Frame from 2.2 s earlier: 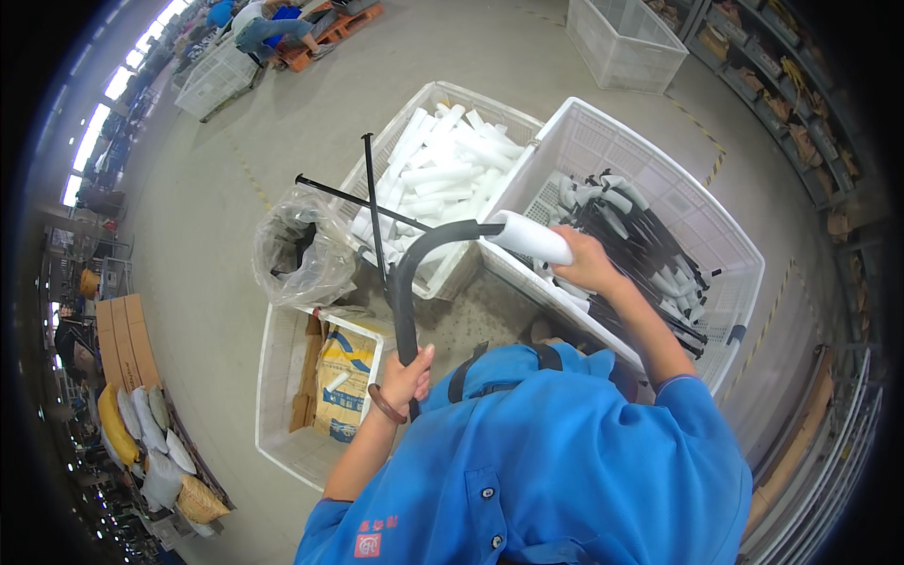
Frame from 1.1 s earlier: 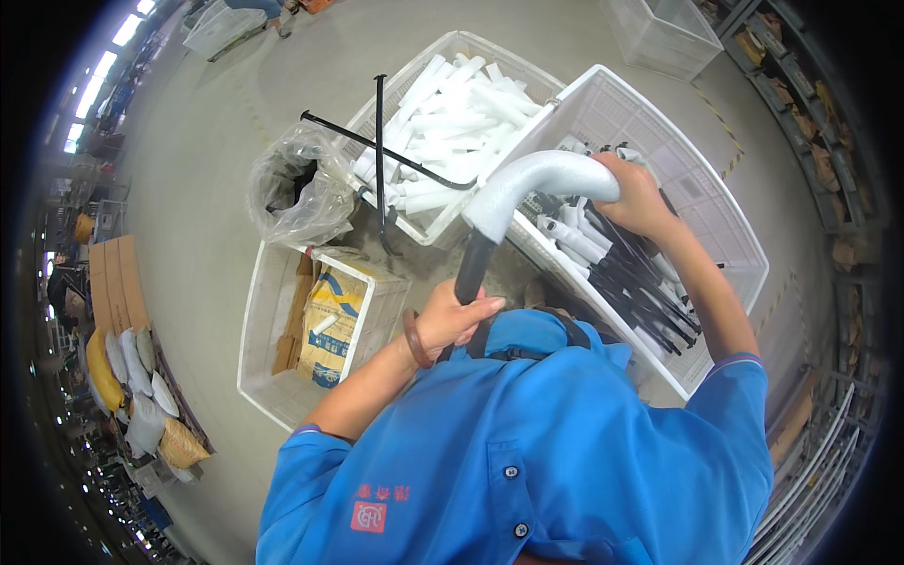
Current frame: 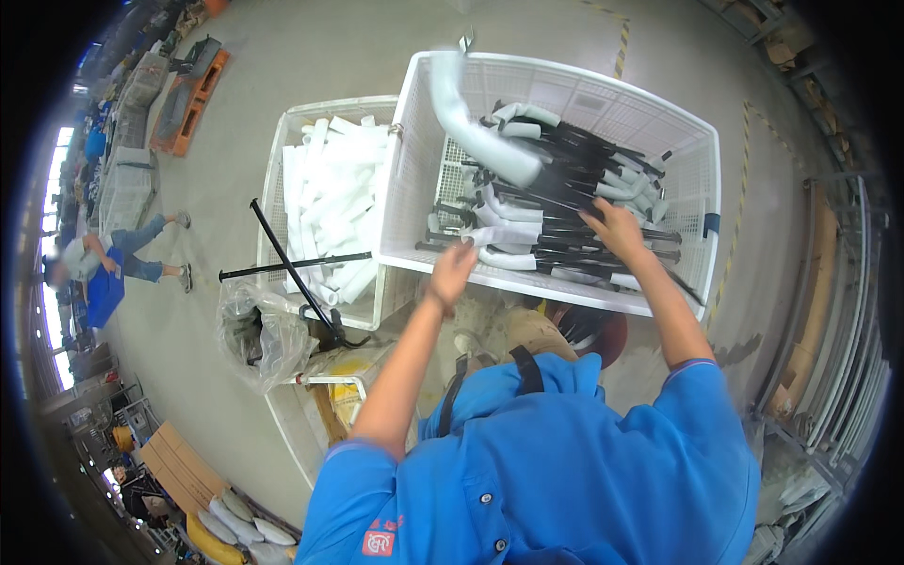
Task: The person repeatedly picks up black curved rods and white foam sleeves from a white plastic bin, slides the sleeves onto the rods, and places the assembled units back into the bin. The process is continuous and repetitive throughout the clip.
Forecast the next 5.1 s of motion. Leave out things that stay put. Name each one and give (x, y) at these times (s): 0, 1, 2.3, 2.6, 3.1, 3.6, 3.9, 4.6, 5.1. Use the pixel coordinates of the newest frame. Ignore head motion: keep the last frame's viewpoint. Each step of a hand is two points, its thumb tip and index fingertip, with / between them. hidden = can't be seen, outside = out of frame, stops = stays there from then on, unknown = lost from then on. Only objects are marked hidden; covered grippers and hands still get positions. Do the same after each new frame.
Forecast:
white foam sleeve: (466, 130) hidden (508, 215) stops
black curved rod: (292, 271) (292, 271) (465, 428) (444, 429) (418, 427) (440, 372) (447, 330) (467, 317) (454, 332)
black foam grip tube: hidden hidden hidden hidden hidden (608, 348) (650, 366) (672, 388) (656, 385)
left hand: (470, 256)/(468, 248) (439, 466)/(444, 463) (483, 438)/(480, 441) (477, 419)/(474, 432) (462, 420)/(461, 433) (488, 401)/(486, 413) (511, 415)/(509, 426) (537, 453)/(532, 462) (520, 461)/(518, 468)
right hand: (580, 215)/(591, 209) (369, 337)/(371, 331) (501, 427)/(497, 415) (575, 343)/(573, 339) (565, 329)/(563, 327) (605, 352)/(608, 338) (648, 375)/(657, 361) (662, 390)/(670, 373) (650, 389)/(656, 370)

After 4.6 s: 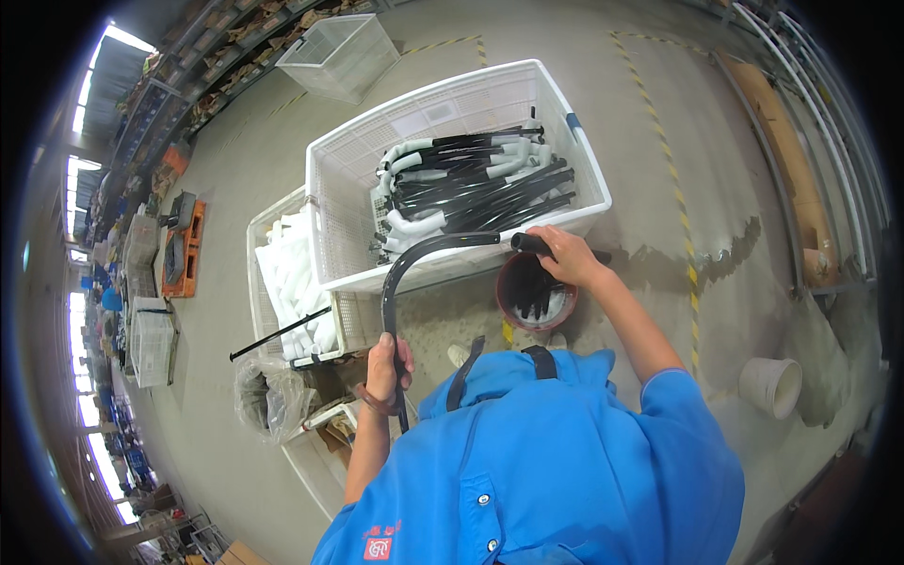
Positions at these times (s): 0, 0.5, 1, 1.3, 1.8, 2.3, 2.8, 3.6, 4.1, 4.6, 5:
black curved rod: (388, 304) (384, 321) (407, 334) (406, 343) (424, 360) (483, 323) (470, 343) (412, 342) (354, 353) (330, 391) (315, 393)
black foam grip tube: (554, 249) (537, 256) (522, 273) (529, 275) (514, 280) (471, 282) (448, 260) (332, 291) (266, 312) (305, 370) (292, 376)
left hand: (380, 331)/(402, 358) (374, 348)/(397, 372) (391, 359)/(411, 384) (392, 372)/(416, 398) (403, 392)/(427, 416) (445, 345)/(455, 374) (457, 373)/(453, 387) (358, 370)/(357, 371) (298, 352)/(297, 359) (317, 378)/(322, 383) (301, 377)/(306, 382)
right hand: (546, 257)/(533, 232) (536, 265)/(522, 241) (510, 283)/(499, 255) (521, 301)/(502, 275) (496, 305)/(496, 278) (456, 300)/(437, 296) (496, 271)/(462, 243) (349, 343)/(342, 335) (284, 349)/(281, 346) (302, 274)/(297, 273) (313, 289)/(307, 285)

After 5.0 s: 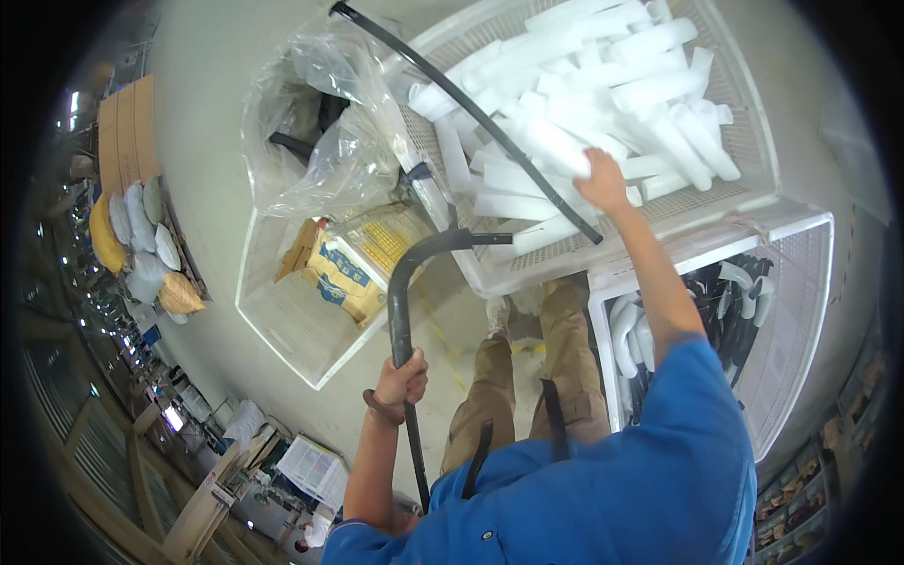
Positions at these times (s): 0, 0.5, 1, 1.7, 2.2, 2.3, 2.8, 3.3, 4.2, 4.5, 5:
black curved rod: (400, 329) (332, 365) (438, 489) (467, 552) (497, 551) (498, 553) outside (668, 404) hidden hidden hidden
black curved rod: (477, 113) (477, 113) (477, 113) (477, 113) (477, 113) (477, 113) (477, 113) (477, 113) (461, 101) (444, 86) (324, 379)
black foam grip tube: (400, 277) (322, 297) (457, 479) (474, 553) hidden hidden hidden hidden hidden hidden hidden
white foam sleeve: (554, 145) (655, 223) (582, 383) (587, 394) (596, 454) (637, 459) hidden (667, 333) hidden hidden hidden
left hand: (417, 351)/(417, 368) (367, 408)/(368, 419) (457, 507)/(444, 503) (477, 562)/(480, 552) (510, 564)/(522, 546) (517, 564)/(531, 542) outside (377, 395)/(371, 388) (403, 446)/(410, 448) (424, 466)/(428, 466) (426, 407)/(439, 391)
right hand: (582, 176)/(588, 149) (697, 296)/(718, 266) (565, 501)/(578, 477) (596, 562)/outside outside outside (701, 556)/(706, 535) (638, 431)/(656, 415) (524, 205)/(533, 177) (495, 156)/(510, 148) (446, 402)/(448, 382)

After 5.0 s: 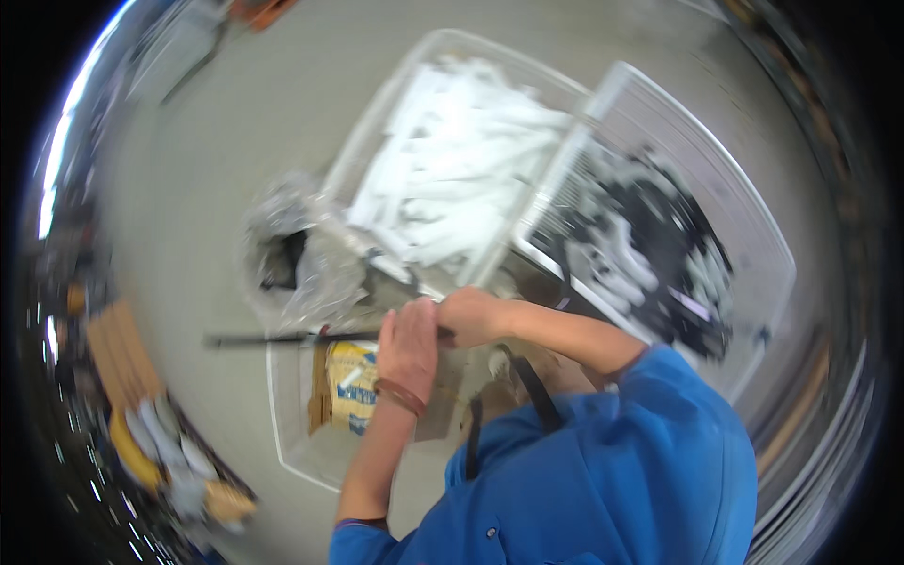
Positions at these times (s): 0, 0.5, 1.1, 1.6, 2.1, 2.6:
black curved rod: (346, 336) (534, 394) (490, 399) (502, 402) (613, 394) (655, 429)
black foam grip tube: hidden hidden hidden hidden (670, 443) (694, 455)
left hand: (433, 344)/(425, 305) (523, 429)/(521, 421) (523, 435)/(516, 424) (534, 426)/(529, 430) (613, 431)/(594, 433) (647, 469)/(627, 469)
right hand: (448, 339)/(441, 324) (632, 437)/(633, 434) (606, 369)/(606, 366) (618, 391)/(615, 389) (663, 450)/(677, 440) (686, 463)/(701, 452)

